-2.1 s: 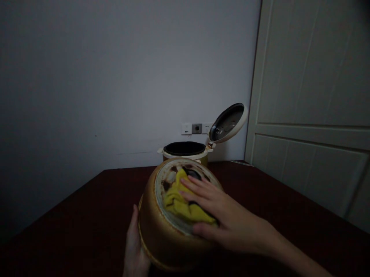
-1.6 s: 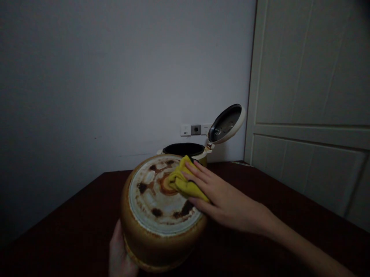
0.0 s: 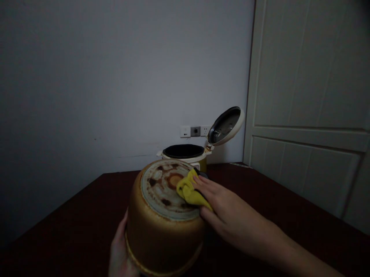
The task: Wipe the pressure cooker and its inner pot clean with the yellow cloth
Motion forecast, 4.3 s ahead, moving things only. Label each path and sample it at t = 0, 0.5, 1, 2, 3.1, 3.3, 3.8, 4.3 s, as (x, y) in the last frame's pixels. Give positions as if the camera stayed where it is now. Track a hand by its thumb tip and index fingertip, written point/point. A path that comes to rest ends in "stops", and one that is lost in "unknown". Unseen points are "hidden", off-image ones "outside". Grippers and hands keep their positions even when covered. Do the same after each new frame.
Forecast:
gold inner pot: (166, 217) (168, 204) (198, 206) (194, 215) (194, 217) (194, 218) (194, 220) hidden
yellow cloth: (192, 190) (227, 155) (228, 168) (230, 190) (231, 195) (233, 190) (205, 167) (173, 186)
left hand: (140, 218)/(148, 201) (130, 198)/(134, 187) (183, 204)/(181, 201) (198, 255)/(195, 238) (192, 261)/(191, 245) (193, 263)/(195, 233) (159, 232)/(153, 182) unknown
right hand: (198, 208)/(186, 183) (232, 153)/(226, 157) unknown

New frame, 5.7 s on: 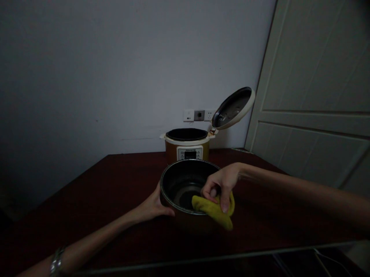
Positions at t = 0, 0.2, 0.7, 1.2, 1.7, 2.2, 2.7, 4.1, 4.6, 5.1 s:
gold inner pot: (195, 196) (196, 195) (196, 196) (195, 195) (195, 196) (195, 196) (196, 196) (188, 106) (187, 116) (187, 122)
yellow cloth: (215, 210) (198, 214) (172, 202) (228, 201) (240, 158) (250, 197) stops
left hand: (173, 214)/(168, 173) (175, 213)/(171, 175) (176, 213)/(175, 180) (174, 213)/(169, 173) (175, 213)/(170, 174) (161, 189)/(163, 174) (169, 174)/(159, 184) (165, 92)/(157, 90) (167, 105)/(162, 104) (168, 110)/(164, 109)
right hand: (228, 216)/(217, 204) (199, 219)/(195, 205) (167, 209)/(172, 197) (241, 207)/(228, 197) (241, 161)/(241, 156) (250, 197)/(247, 194) (222, 175)/(222, 179) (215, 90)/(217, 86) (208, 103)/(210, 102) unknown

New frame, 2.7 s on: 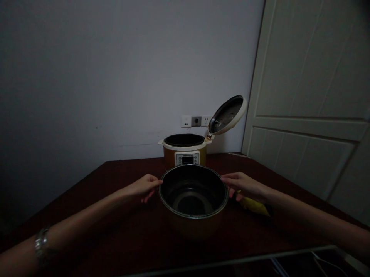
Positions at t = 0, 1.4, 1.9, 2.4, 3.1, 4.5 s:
gold inner pot: (193, 201) (185, 113) (184, 123) (185, 128) (184, 131) (184, 139)
left hand: (167, 180)/(157, 190) (163, 101)/(156, 99) (165, 113)/(160, 111) (166, 117)/(162, 117) (167, 123)/(162, 123) (168, 137)/(163, 139)
right hand: (218, 179)/(218, 183) (209, 99)/(211, 96) (204, 111)/(205, 110) unknown

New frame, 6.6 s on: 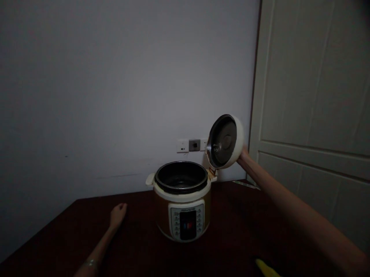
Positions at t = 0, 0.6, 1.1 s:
white hinged pressure cooker lid: (224, 142) (197, 149) hidden
right hand: (231, 139)/(231, 142) (199, 136)/(197, 137) unknown

